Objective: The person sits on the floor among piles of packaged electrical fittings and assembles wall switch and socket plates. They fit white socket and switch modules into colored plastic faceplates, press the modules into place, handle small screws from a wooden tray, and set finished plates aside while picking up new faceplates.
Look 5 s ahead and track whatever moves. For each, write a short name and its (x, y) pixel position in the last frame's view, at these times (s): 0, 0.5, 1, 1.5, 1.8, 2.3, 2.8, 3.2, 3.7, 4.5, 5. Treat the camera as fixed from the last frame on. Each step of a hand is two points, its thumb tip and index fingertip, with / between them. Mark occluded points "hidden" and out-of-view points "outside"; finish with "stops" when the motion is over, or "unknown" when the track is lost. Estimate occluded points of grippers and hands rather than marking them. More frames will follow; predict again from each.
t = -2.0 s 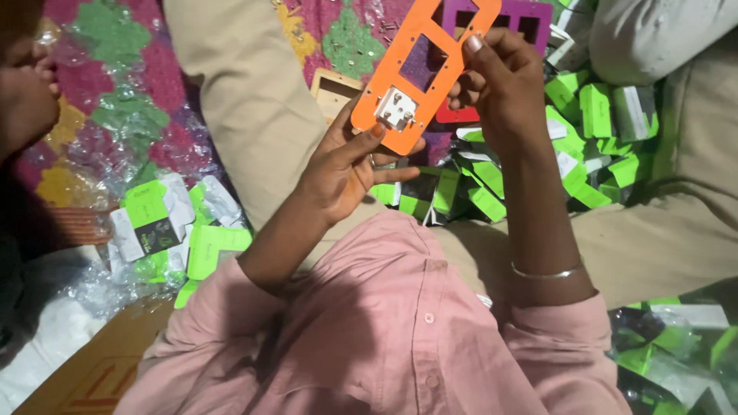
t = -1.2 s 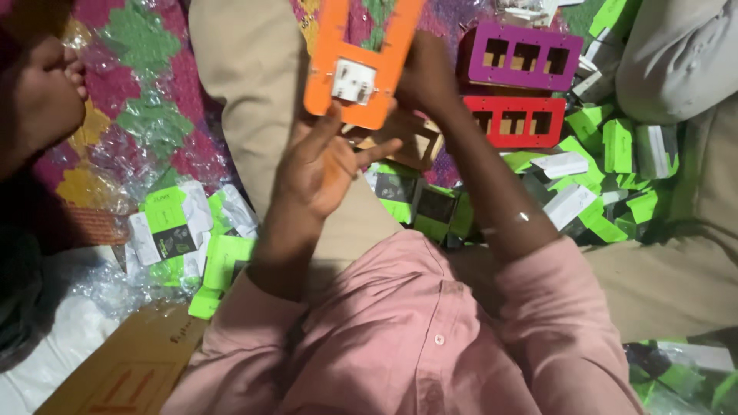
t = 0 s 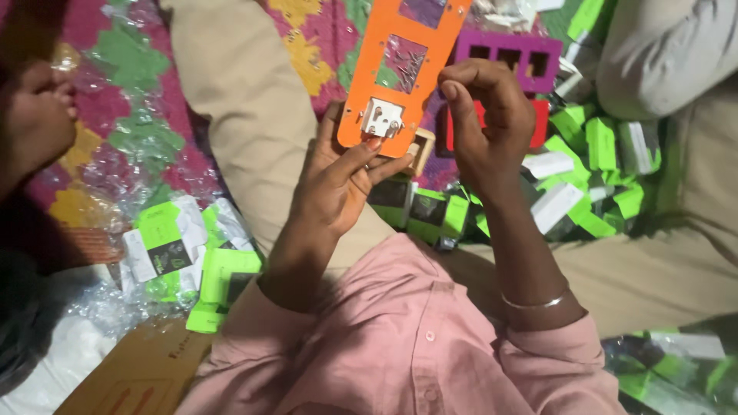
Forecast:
orange faceplate with white socket: (404, 60) (430, 102) (430, 111) (428, 113) (425, 116) (421, 117) stops
left hand: (371, 146)/(356, 97) (405, 156)/(396, 125) (411, 147)/(400, 124) (411, 148)/(399, 120) (408, 148)/(397, 120) (408, 146)/(394, 118) (408, 141)/(395, 120) (407, 141)/(395, 118) (405, 144)/(388, 116) (406, 144)/(393, 118) (409, 144)/(395, 119)
right hand: (452, 87)/(455, 81) (465, 135)/(469, 134) (436, 157)/(440, 148) (431, 154)/(436, 147) (424, 155)/(434, 148) (424, 155)/(431, 147) (422, 154)/(431, 146) (422, 152)/(432, 147) (432, 152)/(439, 148) (426, 157)/(433, 153) (423, 157)/(431, 153)

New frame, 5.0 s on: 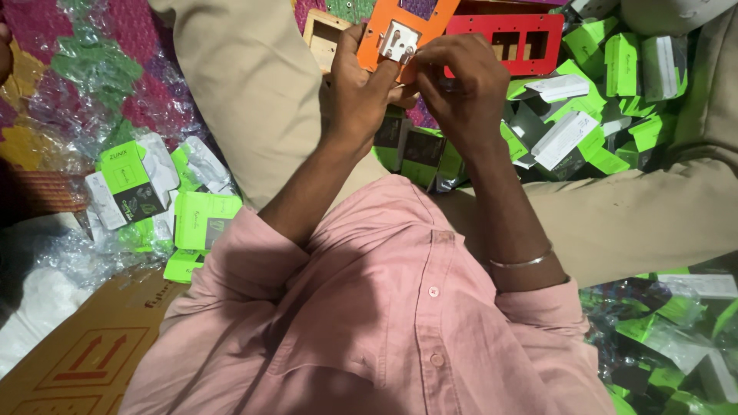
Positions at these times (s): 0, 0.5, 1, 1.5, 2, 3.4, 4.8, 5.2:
left hand: (399, 55)/(383, 26) (397, 60)/(385, 30) (400, 63)/(389, 31) (401, 68)/(386, 28) (397, 67)/(378, 25) (401, 60)/(381, 19) (398, 74)/(377, 40) (402, 69)/(383, 39)
right hand: (415, 66)/(424, 57) (420, 64)/(427, 48) (421, 66)/(430, 49) (423, 65)/(428, 51) (418, 74)/(430, 59) (419, 88)/(436, 65) stops

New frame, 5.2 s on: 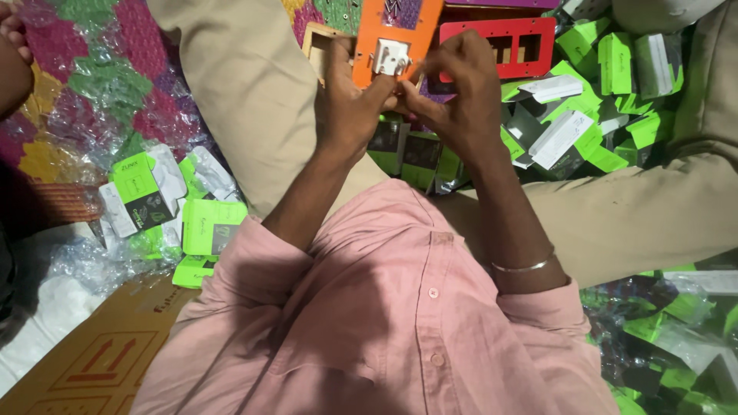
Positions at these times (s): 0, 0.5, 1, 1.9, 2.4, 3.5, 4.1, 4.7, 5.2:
orange faceplate with white socket: (399, 23) (473, 37) (469, 31) (407, 34) outside outside (463, 16) (468, 16) (461, 18)
left hand: (395, 70)/(376, 42) (402, 98)/(411, 74) (398, 64)/outside (385, 65)/(391, 50) (136, 2)/outside (391, 66)/(396, 55) (413, 90)/(416, 72) (419, 92)/(420, 75) (416, 86)/(420, 72)
right hand: (407, 86)/(423, 67) (492, 37)/(471, 44) (491, 41)/(472, 36) outside/(437, 6) outside (468, 77)/(473, 60) (436, 94)/(439, 79) (434, 90)/(438, 79) (430, 89)/(429, 76)

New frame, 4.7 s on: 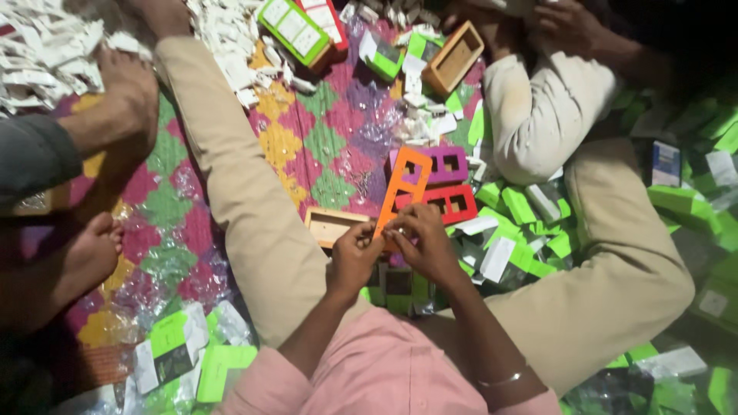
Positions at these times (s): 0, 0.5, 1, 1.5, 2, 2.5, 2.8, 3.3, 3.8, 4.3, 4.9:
right hand: (391, 235)/(391, 227) (387, 234)/(385, 227) (388, 228)/(392, 219) (384, 232)/(391, 227) (384, 227)/(391, 212) (384, 223)/(393, 202) (393, 215)/(396, 204) (392, 215)/(395, 205) (391, 218)/(396, 206) stops

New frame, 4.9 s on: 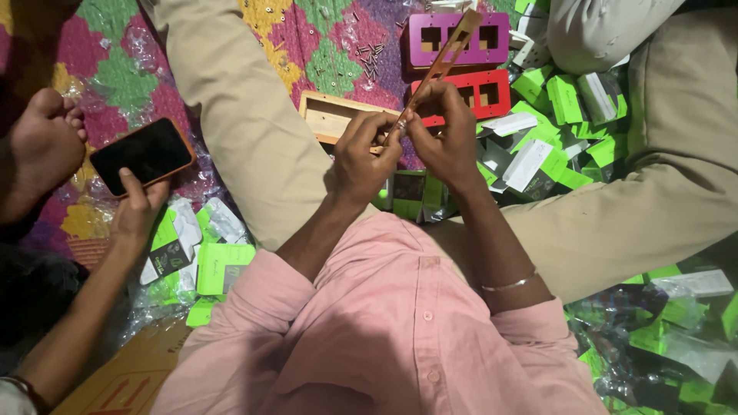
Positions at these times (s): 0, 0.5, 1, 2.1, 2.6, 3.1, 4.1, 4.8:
orange faceplate with white socket: (438, 71) (437, 71) (429, 77) (432, 75) (438, 65) (430, 69) (380, 67) (386, 68)
left hand: (397, 134)/(393, 117) (395, 131)/(393, 117) (404, 119)/(401, 106) (401, 129)/(399, 111) (397, 130)/(395, 115) (395, 130)/(391, 114) (376, 120)/(370, 95) (375, 122)/(367, 105)
right hand: (406, 115)/(421, 92) (406, 125)/(422, 99) (411, 110)/(430, 87) (407, 115)/(425, 89) (404, 121)/(420, 99) (404, 126)/(417, 98) (405, 124)/(406, 100) (407, 124)/(414, 114)

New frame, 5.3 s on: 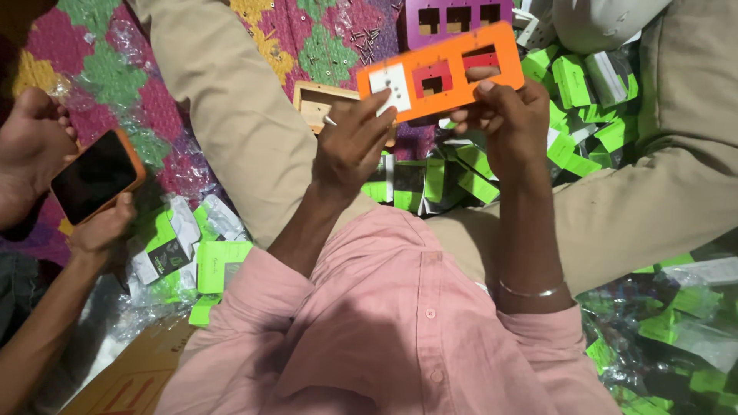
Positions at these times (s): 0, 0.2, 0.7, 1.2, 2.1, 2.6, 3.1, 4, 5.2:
orange faceplate with white socket: (438, 76) (434, 67) (266, 52) (240, 56) (363, 66) (406, 113) (409, 108) (413, 157) (406, 128)
white switch module: hidden hidden hidden hidden (508, 10) (453, 118) (450, 101) (406, 156) (410, 132)
open green and black carton: hidden hidden (466, 121) (484, 54) stops
left hand: (385, 127)/(384, 105) (331, 89)/(333, 58) (174, 77)/(219, 53) (140, 90)/(183, 64) (267, 78)/(301, 63) (319, 109)/(352, 90) (330, 94)/(356, 86) (379, 117)/(395, 128) (398, 150)/(405, 126)
right hand: (487, 83)/(473, 72) (482, 85)/(469, 71) (469, 92)/(472, 76) outside (507, 25)/(519, 1) (457, 122)/(484, 124) (436, 126)/(468, 117) (431, 170)/(422, 128) (410, 161)/(429, 119)

